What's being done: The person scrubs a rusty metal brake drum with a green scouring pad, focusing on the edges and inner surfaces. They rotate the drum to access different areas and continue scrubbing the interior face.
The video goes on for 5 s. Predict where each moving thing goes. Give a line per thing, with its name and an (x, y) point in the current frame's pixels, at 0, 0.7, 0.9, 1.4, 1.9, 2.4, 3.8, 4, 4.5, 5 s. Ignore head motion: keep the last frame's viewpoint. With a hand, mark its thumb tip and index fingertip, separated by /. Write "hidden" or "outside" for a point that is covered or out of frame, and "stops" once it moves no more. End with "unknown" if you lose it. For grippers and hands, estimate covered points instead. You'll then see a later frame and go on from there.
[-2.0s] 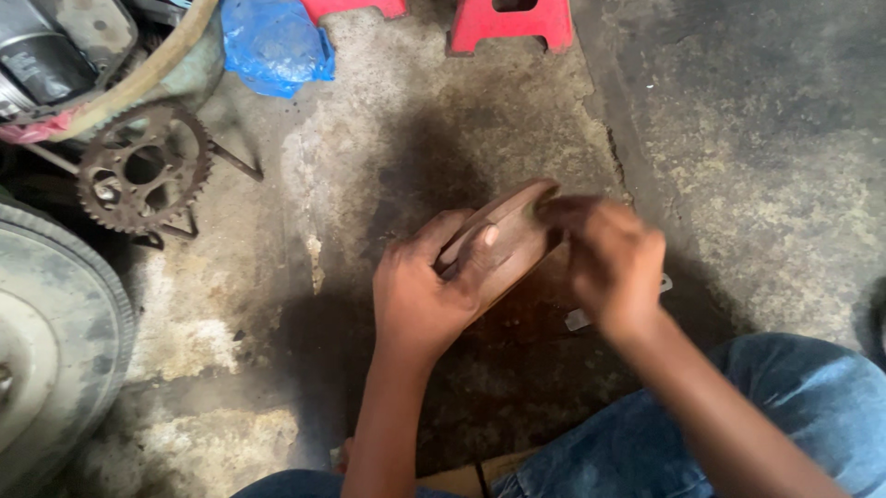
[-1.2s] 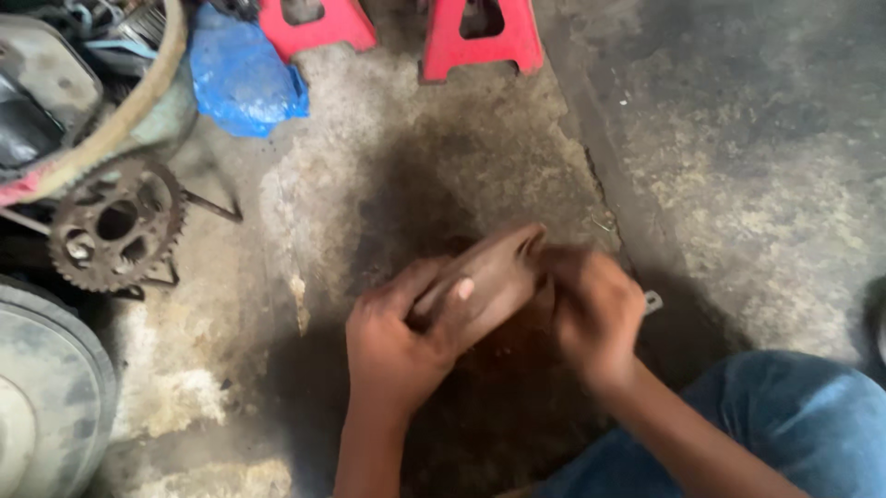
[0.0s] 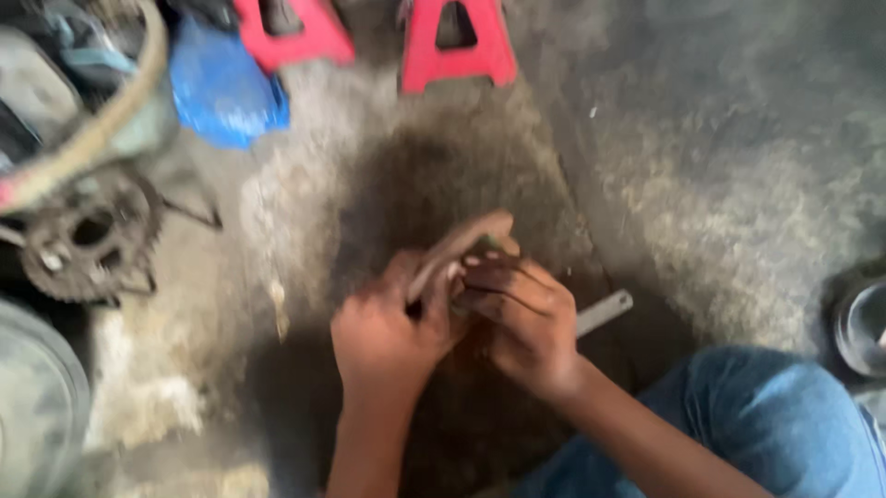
rusty metal brake drum: (457, 266) (463, 270) (481, 264) (472, 270) (488, 253) (481, 273) (504, 281) (484, 280) (504, 280) (496, 276)
green and brown scouring pad: (485, 249) (519, 214) (528, 213) (530, 224) (542, 189) (515, 226) (549, 216) (507, 275) (544, 215) (510, 255)
left hand: (451, 264)/(423, 254) (444, 252)/(419, 247) (467, 260)/(437, 245) (449, 278)/(436, 246) (473, 270)/(427, 246) (477, 257)/(444, 221) (496, 275)/(480, 249) (481, 272)/(470, 249) (490, 276)/(477, 251) (487, 269)/(474, 239)
right hand: (512, 292)/(489, 284) (550, 233)/(536, 225) (548, 227)/(532, 218) (554, 246)/(532, 229) (557, 204)/(545, 197) (544, 250)/(515, 237) (568, 219)/(550, 216) (554, 270)/(538, 274) (563, 233)/(546, 220) (559, 261)/(534, 254)

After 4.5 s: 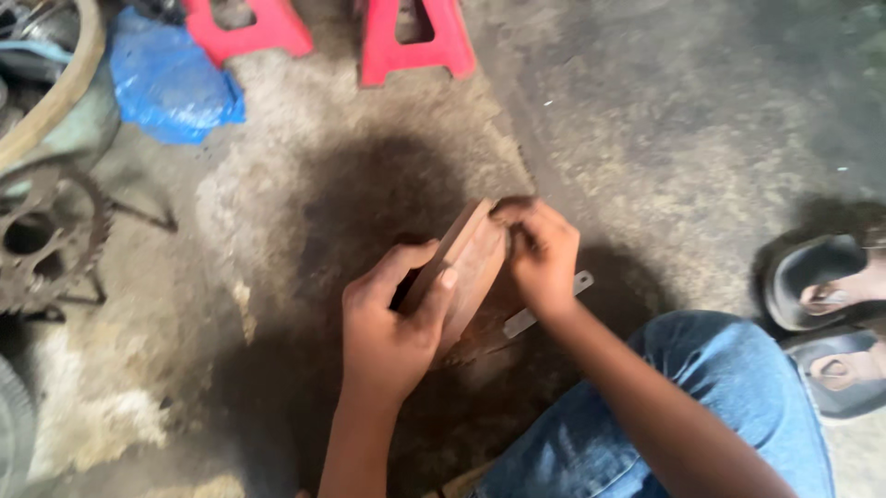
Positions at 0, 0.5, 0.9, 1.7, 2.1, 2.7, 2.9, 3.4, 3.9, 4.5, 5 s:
rusty metal brake drum: (462, 277) (454, 274) (457, 267) (461, 266) (465, 253) (467, 278) (445, 268) (458, 255) (454, 263) (461, 262) (429, 285)
green and brown scouring pad: (496, 212) (466, 253) (482, 242) (499, 215) (498, 212) (505, 226) (471, 256) (495, 205) (485, 204) (486, 206) (459, 221)
left hand: (449, 275)/(433, 251) (445, 267)/(430, 239) (447, 267)/(428, 241) (446, 268)/(429, 236) (448, 263)/(433, 230) (459, 276)/(438, 241) (442, 269)/(422, 233) (442, 253)/(417, 211) (456, 262)/(410, 222) (452, 260)/(421, 283) (423, 250)/(416, 244)
right hand: (515, 228)/(498, 216) (513, 255)/(489, 249) (502, 257)/(487, 250) (525, 234)/(502, 219) (517, 233)/(501, 224) (531, 245)/(507, 231) (509, 262)/(492, 265) (519, 219)/(505, 215) (496, 203)/(491, 200) (501, 210)/(493, 205) (484, 231)/(467, 229)

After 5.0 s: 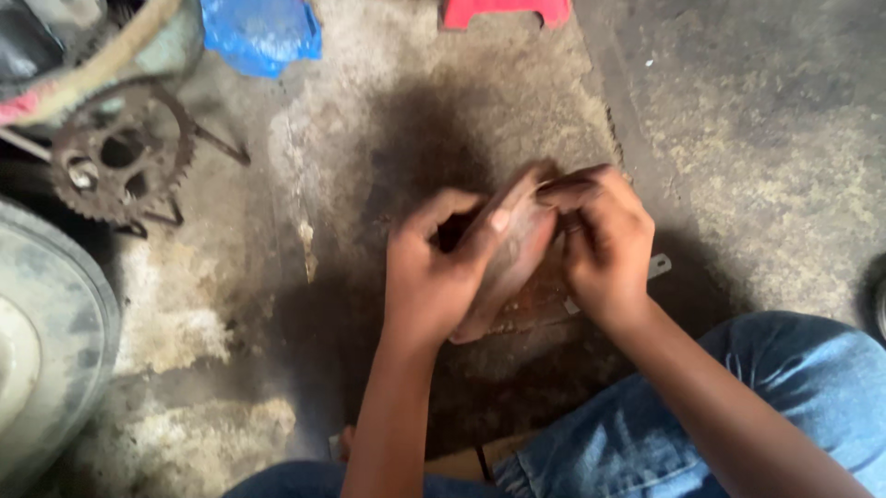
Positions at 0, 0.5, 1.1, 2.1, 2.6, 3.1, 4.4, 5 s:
rusty metal brake drum: (504, 255) (502, 245) (514, 252) (526, 226) (534, 241) (538, 241) (543, 243) (517, 237)
green and brown scouring pad: (543, 192) (492, 258) (565, 182) (552, 183) (572, 168) (577, 184) (569, 178) (528, 209)
left hand: (503, 216)/(495, 210) (502, 214)/(494, 209) (501, 218)/(493, 211) (504, 254)/(479, 247) (515, 200)/(516, 172) (520, 208)/(518, 179) (527, 198)/(527, 178) (498, 213)/(482, 160)
right hand: (567, 207)/(550, 202) (552, 256)/(533, 259) (572, 193)/(562, 186) (576, 174)/(564, 184) (582, 185)/(574, 179) (594, 205)/(577, 193) (580, 211)/(561, 205) (566, 233)/(540, 220)

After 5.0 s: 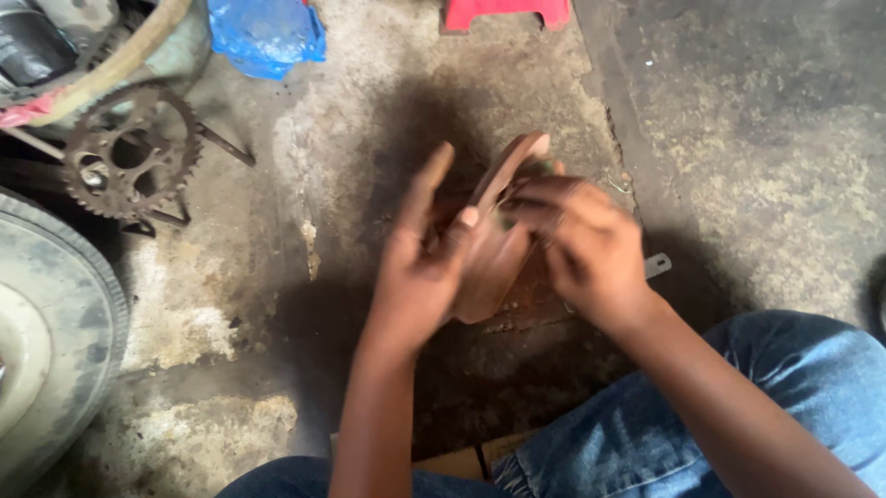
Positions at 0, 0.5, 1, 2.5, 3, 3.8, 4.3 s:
rusty metal brake drum: (496, 232) (511, 211) (534, 215) (434, 229) (421, 227) (484, 271) (493, 271)
green and brown scouring pad: (507, 205) (531, 170) (583, 157) (609, 168) (592, 176) (597, 172) (572, 206)
left hand: (476, 209)/(460, 157) (474, 188)/(482, 205) (491, 197)/(495, 207) (426, 210)/(407, 253) (412, 199)/(391, 233) (519, 303)/(497, 303) (426, 240)/(405, 261)
right hand: (546, 228)/(518, 215) (556, 184)/(552, 191) (602, 178)/(585, 181) (632, 147)/(626, 149) (612, 156)/(604, 157) (619, 149)/(609, 151) (574, 207)/(572, 205)

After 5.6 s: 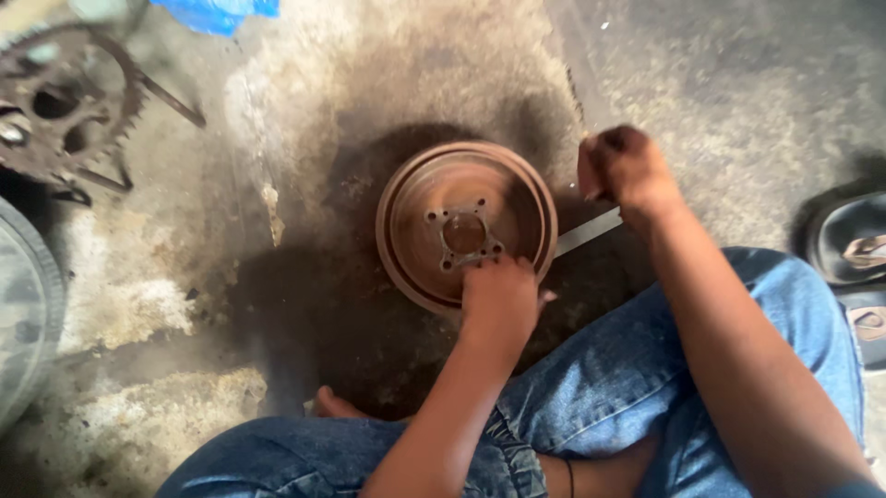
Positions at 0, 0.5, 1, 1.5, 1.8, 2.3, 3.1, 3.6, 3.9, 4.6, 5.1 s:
green and brown scouring pad: (591, 169) (612, 224) (569, 234) (556, 234) (549, 204) (539, 181) (560, 237) (554, 197) (538, 164) (547, 197) (548, 172)
left hand: (554, 293)/(515, 273) (538, 291)/(510, 277) (543, 283)/(519, 277) (544, 276)/(518, 274) (538, 272)/(515, 272) (532, 268)/(512, 270) (533, 272)/(513, 276) (530, 277)/(505, 279) (529, 276)/(516, 273) (547, 272)/(514, 263) (529, 262)/(502, 265)
right hand: (587, 140)/(586, 154) (619, 202)/(596, 206) (572, 219)/(568, 212) (554, 220)/(559, 221) (542, 194)/(546, 198) (532, 172)/(543, 177) (554, 225)/(565, 227) (544, 185)/(556, 187) (528, 157)/(534, 160) (537, 179)/(547, 180) (537, 165)/(548, 166)

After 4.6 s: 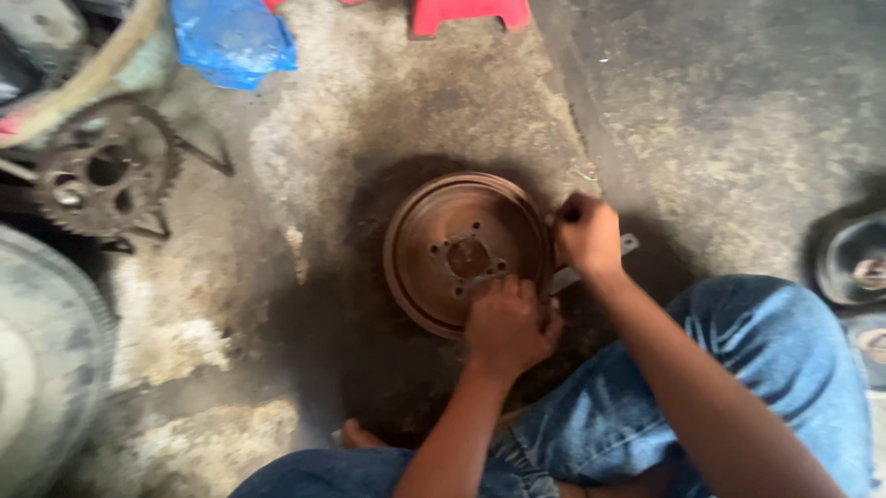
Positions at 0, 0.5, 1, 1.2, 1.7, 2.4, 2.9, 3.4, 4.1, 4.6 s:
rusty metal brake drum: (468, 256) (477, 255) (473, 255) (473, 256) (475, 254) (470, 259) (476, 263) (487, 289) (481, 304) (489, 299)
green and brown scouring pad: (556, 232) (556, 209) (517, 172) (536, 184) (522, 170) (562, 253) (567, 230) (548, 215) (472, 205) (573, 236)
left hand: (556, 307)/(525, 297) (540, 295)/(515, 298) (551, 300)/(518, 298) (550, 300)/(520, 298) (551, 298)/(523, 297) (540, 307)/(527, 294) (556, 312)/(526, 298) (573, 329)/(541, 315) (571, 324)/(541, 315) (585, 344)/(546, 318)
right hand: (546, 217)/(556, 216) (546, 203)/(556, 203) (513, 180)/(524, 175) (526, 187)/(536, 186) (513, 178)/(527, 176) (554, 246)/(563, 249) (559, 223)/(569, 222) (543, 220)/(549, 211) (468, 214)/(481, 205) (564, 243)/(569, 238)

